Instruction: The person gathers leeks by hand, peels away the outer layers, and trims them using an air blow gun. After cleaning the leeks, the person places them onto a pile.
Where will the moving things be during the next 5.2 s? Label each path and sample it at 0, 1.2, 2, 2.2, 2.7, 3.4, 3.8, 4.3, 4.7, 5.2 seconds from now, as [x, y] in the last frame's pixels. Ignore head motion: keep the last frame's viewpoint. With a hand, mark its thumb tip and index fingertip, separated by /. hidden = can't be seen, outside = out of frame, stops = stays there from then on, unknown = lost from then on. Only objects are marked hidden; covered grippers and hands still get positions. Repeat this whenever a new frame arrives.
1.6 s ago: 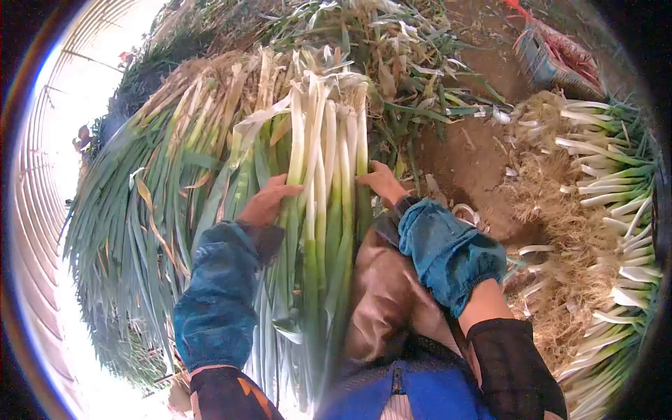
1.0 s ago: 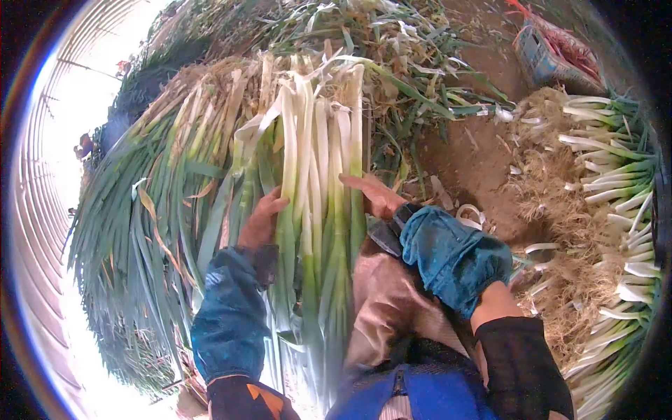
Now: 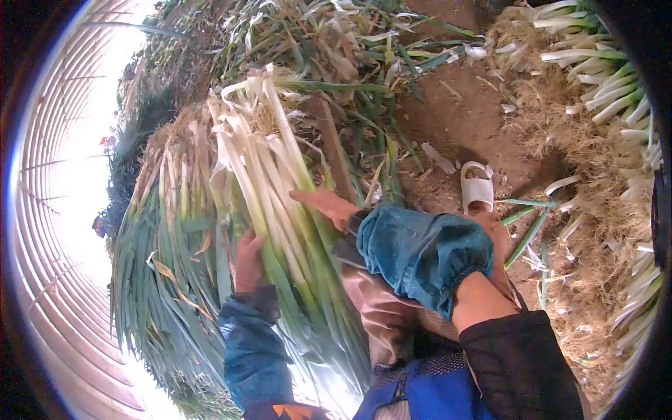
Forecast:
bunch of leeks: [294, 244] [394, 345] [394, 316] [382, 312] [391, 324] [400, 344] [402, 351] [397, 336] [396, 329] [382, 330]
left hand: [260, 238]/[267, 223] [368, 346]/[358, 298] [426, 324]/[402, 292] [412, 314]/[398, 282] [414, 326]/[399, 294] [445, 360]/[438, 333] [446, 363]/[440, 339] [444, 358]/[428, 324] [446, 360]/[412, 303] [429, 361]/[402, 304]
right hand: [297, 216]/[293, 187] [436, 335]/[411, 314] [472, 162]/[473, 120] [436, 74]/[443, 67] [358, 178]/[288, 117] [403, 323]/[389, 310] [389, 233]/[387, 227] [447, 126]/[457, 102] [478, 156]/[475, 149] outside

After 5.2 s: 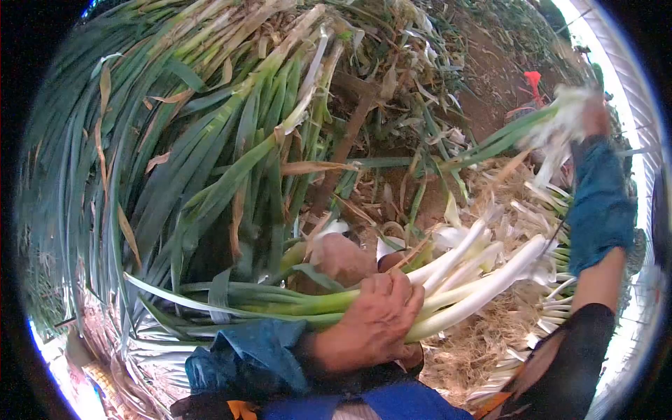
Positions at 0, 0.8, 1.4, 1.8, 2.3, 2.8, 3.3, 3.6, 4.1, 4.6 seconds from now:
bunch of leeks: [368, 304] [358, 308] [358, 326] [365, 330] [374, 333] [382, 340] [417, 347] [418, 346] [415, 349] [416, 351]
left hand: [406, 345]/[413, 285] [397, 325]/[405, 286] [409, 355]/[416, 305] unknown
right hand: [549, 113]/[552, 108] [356, 155]/[354, 147] [308, 259]/[301, 248] unknown

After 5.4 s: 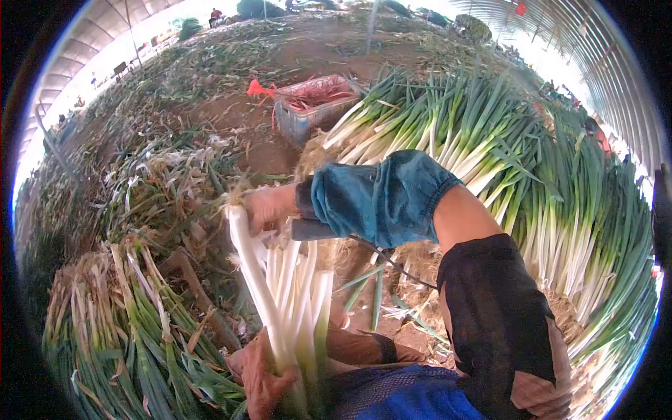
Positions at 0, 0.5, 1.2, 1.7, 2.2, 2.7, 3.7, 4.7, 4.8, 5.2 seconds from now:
bunch of leeks: [299, 362] [298, 366] [305, 363] [298, 370] [295, 357] [295, 356] [291, 356] [286, 348] [286, 345] [281, 343]
left hand: [314, 369]/[272, 321] [294, 371]/[268, 333] [296, 368]/[269, 333] [289, 368]/[266, 333] [290, 360]/[269, 326] [290, 358]/[270, 324] [280, 360]/[262, 329] [275, 351]/[259, 324] [275, 351]/[259, 324] [283, 348]/[259, 323]
right hand: [251, 243]/[245, 239] [290, 147]/[293, 144] [297, 217]/[300, 209] [361, 232]/[348, 199] [314, 257]/[312, 242] [312, 248]/[305, 232] [321, 254]/[319, 253] [332, 235]/[329, 233] [321, 239]/[316, 238] [305, 175]/[304, 173]

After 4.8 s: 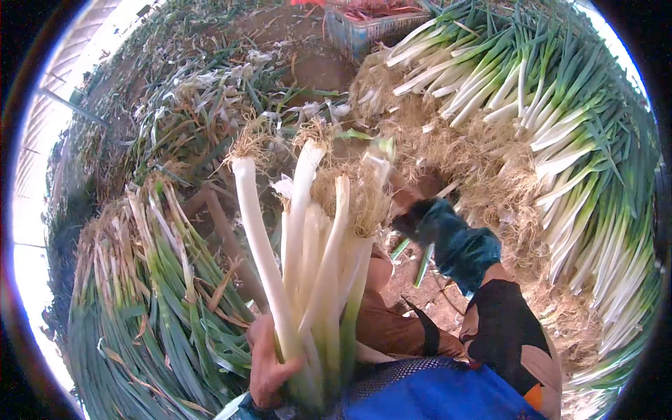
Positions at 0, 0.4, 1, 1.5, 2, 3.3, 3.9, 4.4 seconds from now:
bunch of leeks: [317, 346] [312, 346] [309, 351] [298, 345] [301, 354] [312, 373] [312, 372] [299, 367]
left hand: [303, 354]/[287, 315] [313, 357]/[287, 312] [301, 358]/[283, 310] [295, 352]/[271, 304] [290, 364]/[268, 315] [295, 376]/[270, 328] [296, 373]/[258, 330] [280, 369]/[256, 324]
right hand: [379, 186]/[373, 182] [364, 97]/[363, 94] [337, 108]/[342, 109] [275, 174]/[273, 180] [295, 101]/[286, 88] [294, 257]/[283, 225] [291, 252]/[280, 227] [282, 261]/[273, 262]

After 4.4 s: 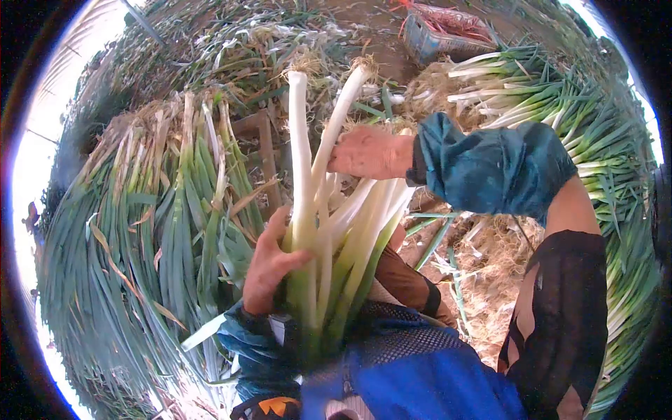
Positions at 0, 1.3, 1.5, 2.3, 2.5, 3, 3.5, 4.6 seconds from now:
bunch of leeks: [328, 262] [309, 266] [308, 258] [314, 256] [316, 258] [318, 257] [338, 268] [339, 282]
left hand: [311, 256]/[301, 210] [292, 260]/[286, 230] [287, 251]/[284, 224] [295, 250]/[291, 223] [299, 253]/[293, 225] [301, 252]/[291, 216] [315, 264]/[299, 207] [253, 212]/[212, 204]
right hand: [345, 165]/[337, 164] [405, 104]/[408, 101] [429, 56]/[422, 42] [404, 60]/[409, 54] [373, 141]/[373, 139] [407, 53]/[409, 51] [407, 123]/[410, 78] [365, 223]/[357, 221]

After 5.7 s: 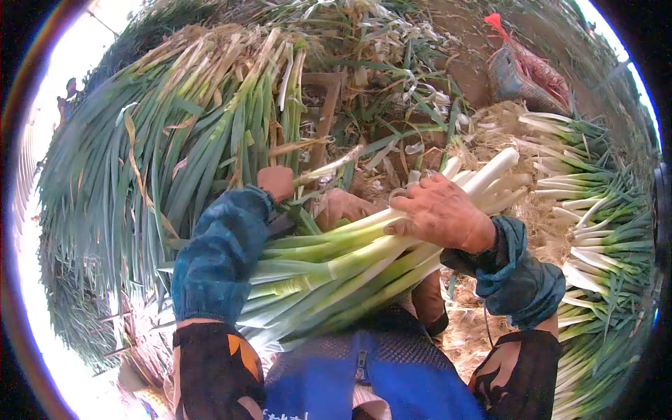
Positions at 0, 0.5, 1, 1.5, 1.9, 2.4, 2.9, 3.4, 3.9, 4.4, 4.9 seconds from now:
bunch of leeks: [362, 252] [351, 264] [361, 269] [357, 269] [355, 261] [348, 259] [342, 272] [363, 300] [453, 338] hidden [269, 165]
single unpeeled leek: [286, 186] [216, 86] [197, 123] [197, 123] [197, 123] [197, 123] [197, 123] [197, 123] hidden hidden hidden
left hand: [287, 188]/[282, 183] [204, 102]/[200, 77] [287, 203]/[319, 178] [234, 201]/[236, 194] [203, 169]/[198, 130] [374, 310]/[397, 309] [364, 296]/[369, 273] [367, 298]/[372, 270] [461, 343]/[491, 340] unknown
right hand: [396, 235]/[403, 208] [400, 249]/[402, 210] [397, 260]/[403, 211] [396, 260]/[408, 218] [381, 222]/[400, 212] [369, 212]/[378, 203] [388, 259]/[397, 236] [435, 308]/[438, 275] outside/[548, 378] unknown

